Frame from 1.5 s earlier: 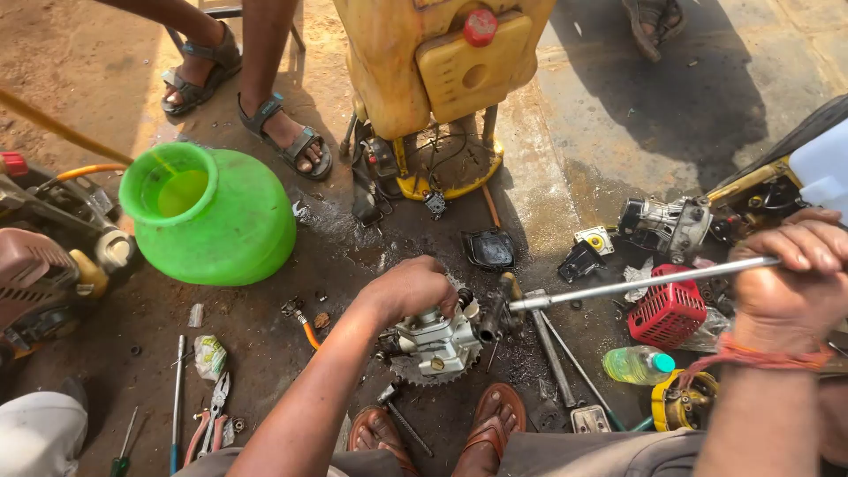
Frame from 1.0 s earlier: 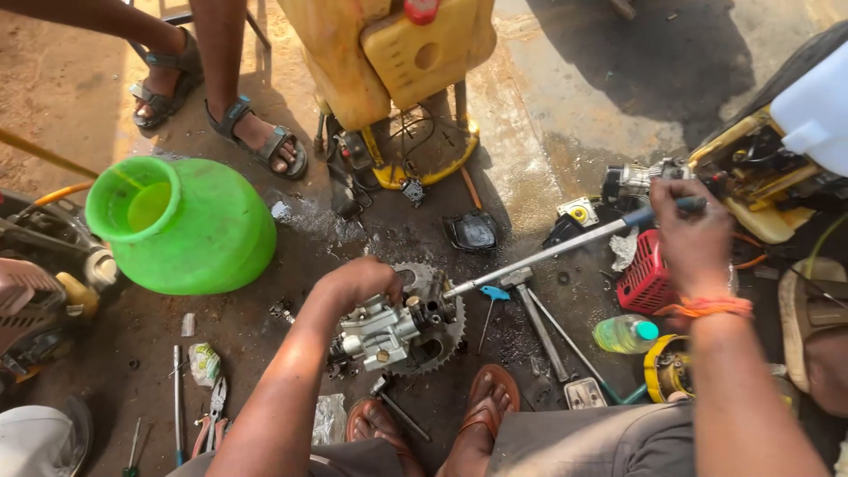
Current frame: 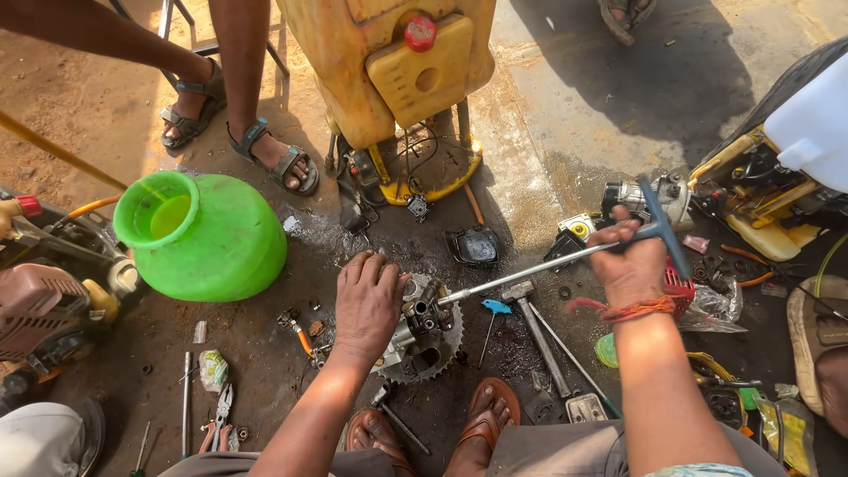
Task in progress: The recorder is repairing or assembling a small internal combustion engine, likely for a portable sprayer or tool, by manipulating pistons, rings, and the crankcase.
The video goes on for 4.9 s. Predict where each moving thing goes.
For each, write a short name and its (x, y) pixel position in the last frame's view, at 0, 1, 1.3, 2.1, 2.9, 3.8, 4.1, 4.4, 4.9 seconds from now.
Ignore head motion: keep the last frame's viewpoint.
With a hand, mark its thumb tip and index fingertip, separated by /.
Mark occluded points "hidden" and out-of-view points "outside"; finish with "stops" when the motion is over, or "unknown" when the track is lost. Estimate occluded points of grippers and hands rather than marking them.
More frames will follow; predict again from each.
long T-handle socket wrench with blue grip: (556, 264) (551, 256) (547, 249) (557, 248) (565, 267) (528, 262) (536, 258) (522, 249) (521, 259)
silver pump crankcase assembly: (398, 331) (375, 326) (373, 328) (373, 328) (371, 330) (353, 329) stops
dark metal pump manifold with tube: (427, 315) (430, 316) (428, 313) (427, 312) (427, 311) (408, 302) stops
left hand: (407, 278)/(394, 270) (441, 339)/(418, 294) (436, 337)/(410, 305) (450, 334)/(409, 304) (454, 331)/(408, 302) (428, 325)/(391, 304) (431, 325)/(388, 306) (428, 323)/(392, 305) (431, 322)/(393, 300)
right hand: (651, 213)/(623, 210) (638, 211)/(615, 206) (629, 194)/(613, 201) (716, 202)/(656, 199) (673, 207)/(659, 215) (658, 209)/(632, 199) (607, 220)/(594, 214) (642, 202)/(592, 195) (617, 201)/(593, 201)

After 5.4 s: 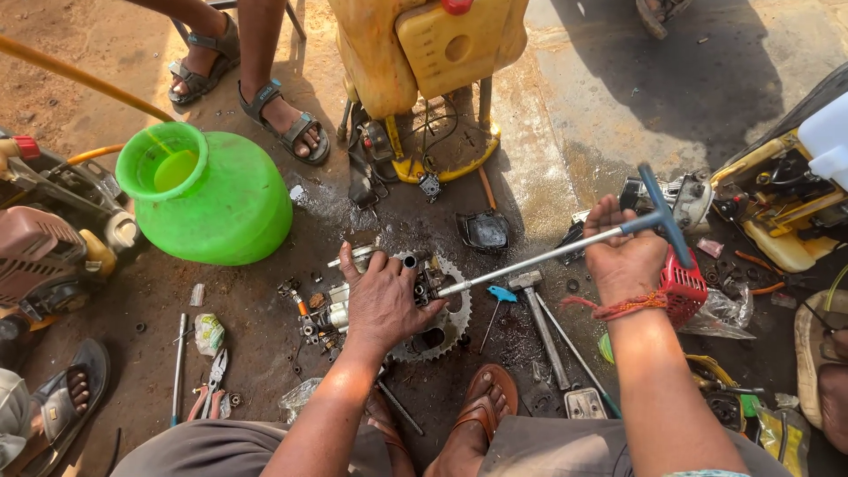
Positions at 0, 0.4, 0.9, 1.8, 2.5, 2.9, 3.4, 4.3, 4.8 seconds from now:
long T-handle socket wrench with blue grip: (550, 256) (556, 261) (546, 247) (540, 248) (561, 319) (471, 333) stops
left hand: (446, 304)/(406, 281) (444, 304)/(406, 287) (443, 304)/(406, 285) (443, 301)/(405, 279) (437, 307)/(406, 276) (421, 315)/(410, 282) (423, 311)/(412, 282) (426, 311)/(410, 277) (430, 311)/(408, 272)
right hand: (637, 219)/(621, 209) (648, 208)/(615, 204) (663, 219)/(617, 204) (629, 204)/(606, 209) (562, 238)/(555, 260) (438, 280)/(446, 280) (445, 282)/(445, 285) (451, 284)/(449, 287) (524, 274)/(521, 274)

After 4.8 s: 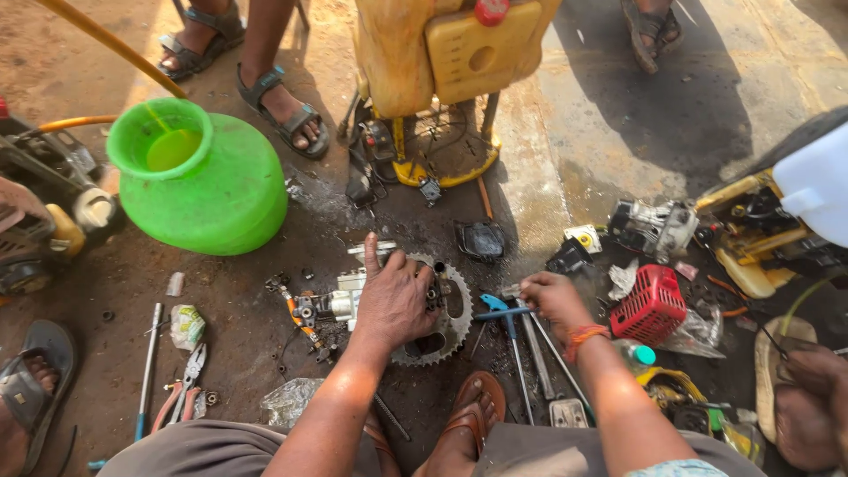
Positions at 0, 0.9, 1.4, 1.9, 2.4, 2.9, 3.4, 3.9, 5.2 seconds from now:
silver pump crankcase assembly: (368, 298) (391, 289) (370, 284) (365, 290) (365, 295) (365, 295) (364, 296) (365, 297) (388, 297)
dark metal pump manifold with tube: (437, 285) (438, 282) (452, 292) (419, 359) (389, 353) (399, 349) (393, 360) (401, 352) (440, 347)
left hand: (438, 314)/(418, 275) (419, 250)/(360, 234) (362, 223)/(332, 229) (359, 231)/(341, 228) (361, 235)/(343, 230) (363, 237)/(345, 232) (361, 236)/(342, 232) (361, 235)/(344, 233) (464, 247)/(416, 239)
right hand: (521, 285)/(518, 285) (432, 307)/(430, 260) (449, 290)/(454, 276) (435, 344)/(429, 345) (406, 310)/(403, 293) (424, 294)/(421, 298) (408, 316)/(408, 310) (424, 295)/(423, 301) (440, 337)/(445, 322)

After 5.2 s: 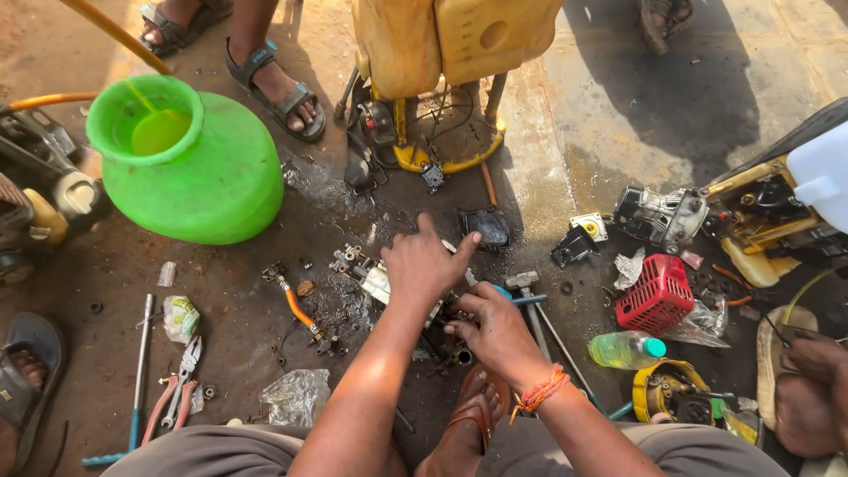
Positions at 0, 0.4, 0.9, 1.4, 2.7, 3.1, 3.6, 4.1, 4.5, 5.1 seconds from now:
silver pump crankcase assembly: (395, 289) (395, 287) (399, 292) (416, 287) stops
small hex key with light blue handle: (501, 293) (501, 293) (502, 293) (503, 293) (538, 225) (475, 298) (484, 307) (488, 336) (475, 318) (502, 324)
dark metal pump manifold with tube: (450, 342) (447, 339) (457, 335) (473, 331) hidden hidden (458, 332) (459, 334) stops
left hand: (477, 238)/(425, 229) (472, 242)/(426, 234) (461, 226)/(424, 223) (487, 234)/(450, 217) (481, 329)/(441, 284) (472, 342)/(468, 335) (457, 365)/(433, 350) (451, 355)/(433, 359) (447, 362)/(439, 369) (470, 362)/(439, 375)
right hand: (452, 333)/(457, 317) (460, 312)/(464, 311) (481, 307)/(471, 297) (527, 283)/(531, 276) (531, 211)/(537, 200) (460, 319)/(455, 314) (468, 320)/(467, 306) (475, 345)/(459, 332) (463, 328)/(458, 320) (491, 329)/(489, 323)

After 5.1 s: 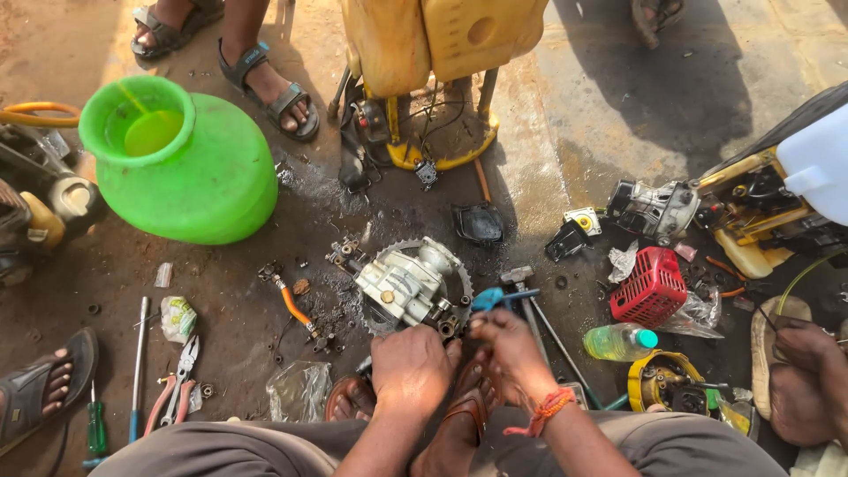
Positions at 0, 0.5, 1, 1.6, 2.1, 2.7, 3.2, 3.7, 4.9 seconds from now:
small hex key with light blue handle: (486, 305) (515, 303) (513, 292) (526, 354) stops
small round metal valve with spring: hidden (480, 330) hidden hidden hidden (493, 302) (487, 303) (495, 301) hidden
left hand: (460, 346)/(429, 359) (455, 336)/(444, 323) (476, 313)/(478, 302) (467, 298)/(470, 286) (486, 297)/(486, 287) (493, 308)/(482, 299) (487, 310)/(481, 305) (485, 314)/(481, 281) (452, 309)/(462, 310)
right hand: (483, 314)/(481, 309) (489, 335)/(490, 326) (506, 309)/(503, 309) (584, 312)/(592, 283) (537, 319)/(521, 302) (511, 309)/(510, 288) (494, 300)/(501, 298) (517, 310)/(508, 297) (474, 328)/(468, 305)

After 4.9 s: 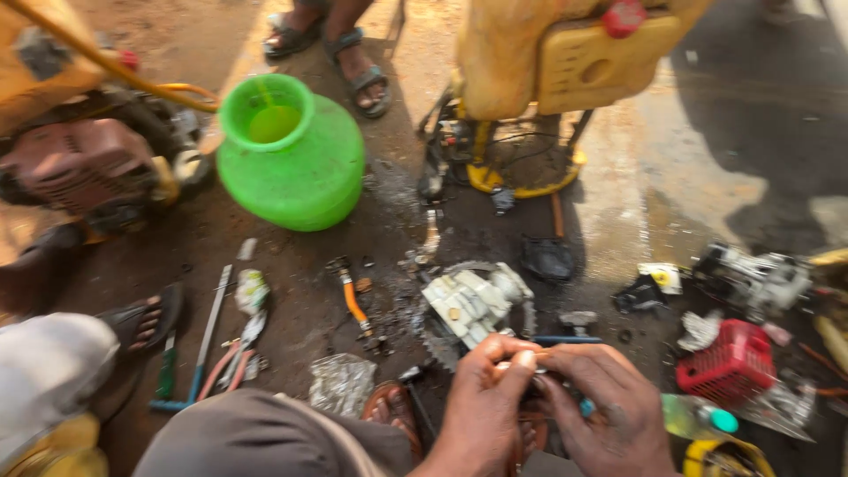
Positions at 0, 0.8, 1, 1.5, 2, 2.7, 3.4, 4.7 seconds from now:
left hand: (528, 353)/(537, 356) (528, 363)/(539, 351) (522, 358)/(533, 344) (513, 355)/(522, 341) (532, 369)/(533, 350) (537, 368)/(542, 353) (536, 379)/(542, 348) (526, 356)/(549, 354)
right hand: (550, 379)/(549, 354) (563, 386)/(560, 370) (573, 380)/(576, 364) (545, 396)/(556, 373) (553, 387)/(556, 361) (567, 373)/(564, 363) (621, 350)/(625, 342) (741, 319)/(719, 333)

